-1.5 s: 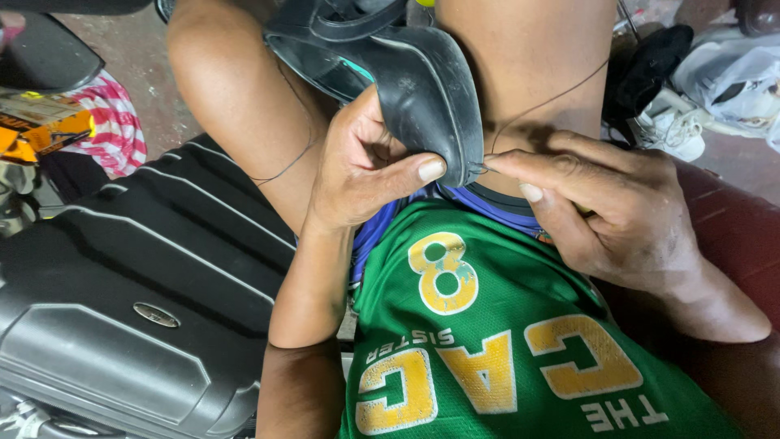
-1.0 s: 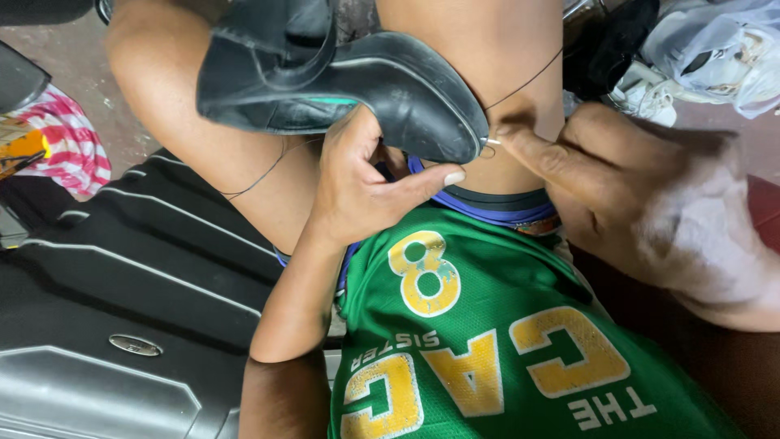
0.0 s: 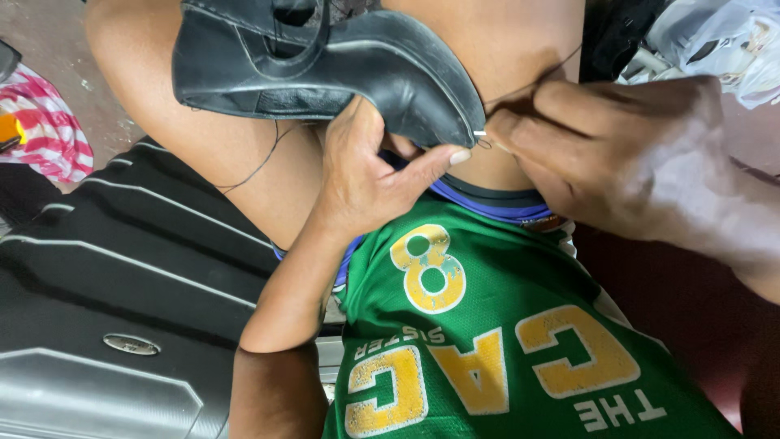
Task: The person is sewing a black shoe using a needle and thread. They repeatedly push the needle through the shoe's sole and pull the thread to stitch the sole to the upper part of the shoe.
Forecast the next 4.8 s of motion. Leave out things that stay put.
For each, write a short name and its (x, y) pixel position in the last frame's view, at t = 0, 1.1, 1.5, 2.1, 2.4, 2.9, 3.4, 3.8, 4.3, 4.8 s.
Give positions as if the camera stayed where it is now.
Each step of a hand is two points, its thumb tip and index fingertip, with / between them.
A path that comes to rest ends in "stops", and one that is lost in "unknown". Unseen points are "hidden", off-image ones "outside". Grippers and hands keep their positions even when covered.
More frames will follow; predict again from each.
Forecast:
black leather shoe: (327, 63) (380, 86) (386, 76) (358, 69) (356, 64) (358, 63) (370, 69) (363, 70) (360, 75) (364, 66)
sewing awl needle with handle: (484, 134) (576, 106) (577, 100) (567, 114) (509, 123) (504, 129) (523, 134) (565, 119) (563, 112) (557, 106)
black thread: (534, 83) (238, 186) (214, 187) (247, 186) (234, 184) (228, 184) (250, 177) (254, 181) (254, 181) (532, 80)
left hand: (461, 152)/(431, 114) (398, 149)/(353, 111) (352, 160)/(335, 158) (399, 112)/(381, 135) (400, 127)/(380, 154) (403, 129)/(382, 153) (406, 131)/(378, 146) (407, 121)/(395, 132) (405, 120)/(395, 126) (407, 118)/(393, 118)
right hand: (520, 136)/(505, 121) (580, 102)/(576, 102) (584, 102)/(575, 104) (548, 124)/(536, 111) (539, 133)/(531, 121) (521, 143)/(531, 128) (554, 151)/(551, 130) (548, 152)/(645, 126) (539, 143)/(633, 117) (535, 145)/(590, 112)

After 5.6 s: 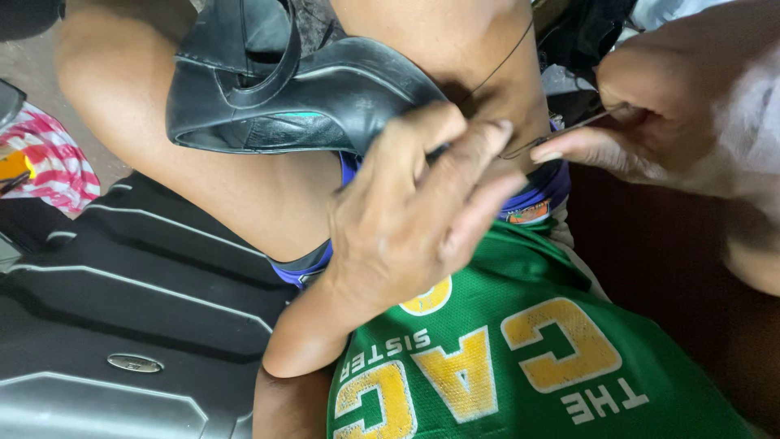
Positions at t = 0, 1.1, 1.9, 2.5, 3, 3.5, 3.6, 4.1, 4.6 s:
sewing awl needle with handle: (587, 122) hidden hidden (511, 156) (521, 123) (514, 123) (508, 131) (503, 118) (517, 132)
black thread: (512, 150) (449, 139) (459, 147) (455, 122) (467, 157) (295, 189) (247, 198) (192, 170) (192, 163)
left hand: (513, 181)/(490, 131) (372, 124)/(375, 68) (500, 190)/(429, 65) (477, 178)/(430, 83) (370, 156)/(349, 130) (270, 189)/(252, 233) (170, 199)/(178, 243) (215, 182)/(215, 174) (347, 144)/(323, 150)
right hand: (559, 188)/(587, 136) (553, 111)/(567, 98) (555, 93)/(554, 66) (533, 133)/(498, 120) (442, 161)/(468, 76) (439, 156)/(464, 85) (439, 156)/(463, 88) (439, 150)/(459, 81) (455, 172)/(470, 83)

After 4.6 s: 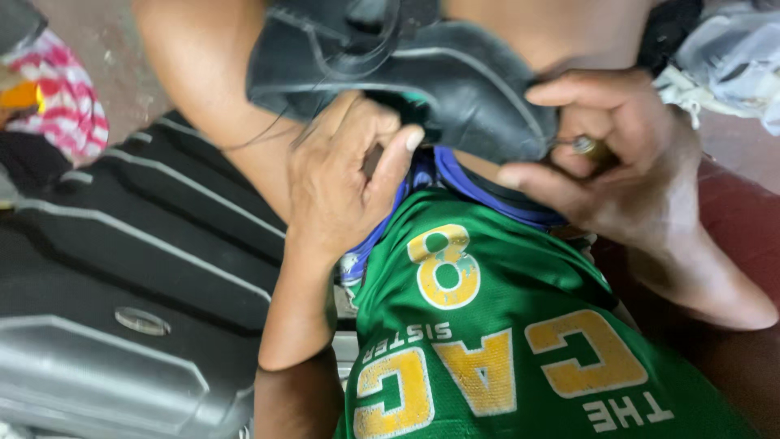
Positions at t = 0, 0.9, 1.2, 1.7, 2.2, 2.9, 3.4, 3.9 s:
black leather shoe: (408, 71) (385, 71) (379, 78) (384, 82) (395, 80) (400, 83) (388, 83) (381, 76)
sewing awl needle with handle: (586, 145) (617, 145) (597, 146) (592, 85) (556, 120) (521, 155) (518, 147) (508, 148)
black thread: (271, 124) (544, 150) (260, 132) (257, 142) (601, 81) stops
left hand: (414, 132)/(387, 134) (405, 135)/(405, 122) (420, 134)/(405, 128) (426, 148)/(417, 140) (479, 177)/(469, 151) (483, 180)/(478, 157) (490, 173)/(452, 144) (492, 161)/(459, 121)
right hand: (510, 177)/(551, 90) (537, 193)/(564, 156) (561, 170)/(559, 180) (563, 98)/(566, 143) (581, 161)/(566, 134) (565, 172)/(540, 144) (581, 168)/(543, 135) (531, 147)/(533, 140)

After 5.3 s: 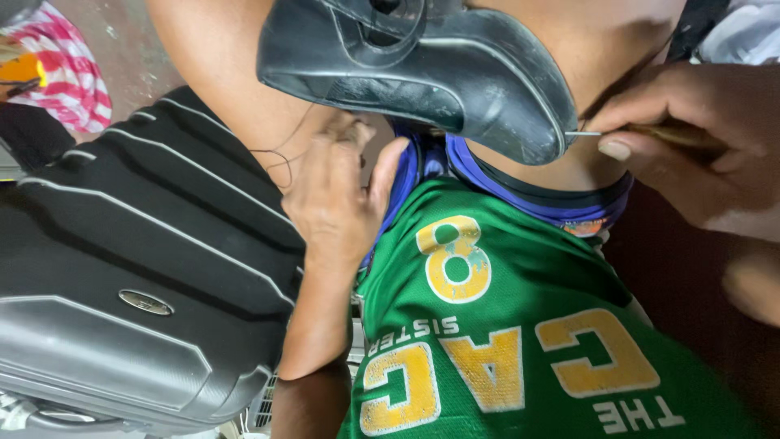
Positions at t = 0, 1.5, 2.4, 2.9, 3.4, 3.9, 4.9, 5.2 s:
black leather shoe: (420, 67) (422, 63) (408, 52) (414, 54) (405, 59) (401, 52) (383, 63) (383, 63)
sewing awl needle with handle: (640, 132) (650, 134) (546, 132) (557, 130) (591, 134) (579, 126) (609, 137) (629, 168)
black thread: (280, 156) (307, 132) (305, 122) (288, 127) (296, 128) (308, 114) (586, 147) (616, 131)
left hand: (398, 142)/(362, 138) (360, 178)/(366, 178) (436, 124)/(413, 138) (442, 125)/(423, 135) (440, 123)/(411, 137) (449, 111)/(427, 115) (583, 170)/(585, 115) (551, 145)/(559, 125)
right hand: (612, 145)/(606, 125) (609, 138)/(597, 126) (559, 151)/(577, 138) (584, 141)/(591, 124) (570, 153)/(660, 146) (567, 155)/(632, 123) (623, 155)/(697, 163) (572, 213)/(635, 166)

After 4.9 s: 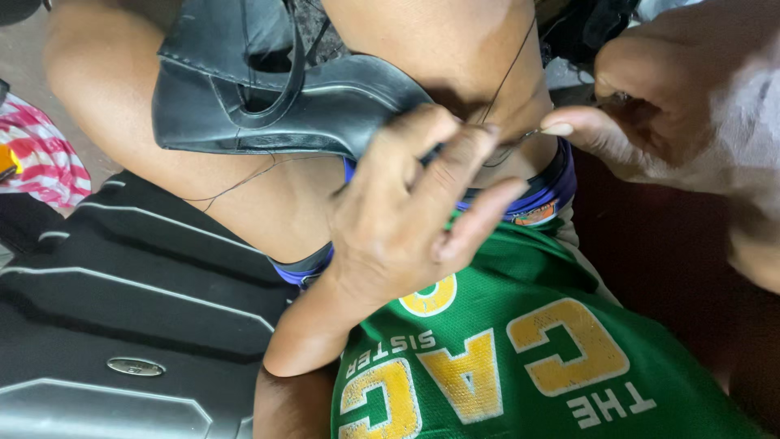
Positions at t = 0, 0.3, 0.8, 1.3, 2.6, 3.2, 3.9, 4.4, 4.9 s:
black leather shoe: (292, 104) (292, 104) (292, 104) (292, 104) (324, 103) (313, 111) (319, 105) (309, 101) (309, 104)
sewing awl needle with handle: (548, 126) (563, 158) (575, 129) hidden (522, 153) (509, 147) (502, 149) (497, 150) (496, 156)
black thread: (500, 152) (496, 145) (453, 182) (482, 175) (240, 178) (300, 162) (205, 180) (322, 145) (189, 187)
left hand: (503, 175)/(482, 127) (466, 156)/(464, 139) (452, 229)/(454, 160) (510, 228)/(465, 107) (306, 202)/(273, 254) (254, 188)/(253, 175) (357, 148)/(319, 174) (330, 172)/(335, 160) (365, 159)/(337, 163)
right hand: (563, 142)/(639, 137) (516, 211)/(570, 154) (540, 171)/(540, 158) (510, 135)/(505, 112) (455, 174)/(482, 109) (449, 175)/(466, 102) (505, 233)/(491, 106) (489, 193)/(519, 166) (451, 167)/(469, 176)

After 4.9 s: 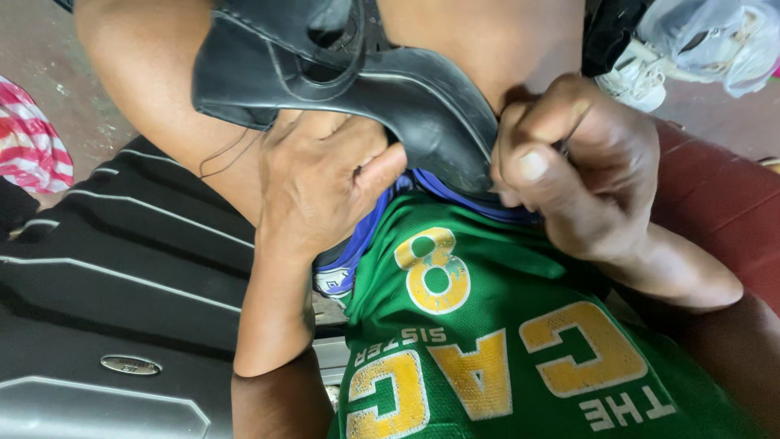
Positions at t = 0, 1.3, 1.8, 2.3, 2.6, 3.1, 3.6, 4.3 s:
black leather shoe: (353, 85) (369, 95) (365, 93) (354, 95) (347, 90) (359, 92) (373, 96) (377, 90)
sewing awl needle with handle: (564, 146) (499, 156) (495, 157) (499, 157) (488, 153) (501, 152) (580, 133) (591, 117)
black thread: (225, 156) (241, 142) (241, 142) (241, 142) (241, 142) (241, 142) (241, 142) (229, 130)
left hand: (404, 147)/(376, 148) (477, 189)/(456, 155) (477, 187)/(448, 143) (471, 187)/(437, 137) (468, 178)/(432, 131) (301, 177)/(308, 186) (387, 171)/(337, 137) (348, 127)/(327, 121)
right hand: (518, 154)/(529, 167) (550, 167)/(518, 149) (555, 179)/(516, 142) (555, 184)/(525, 141) (538, 177)/(516, 148) (524, 156)/(536, 151) (526, 135)/(532, 129) (540, 123)/(537, 123)

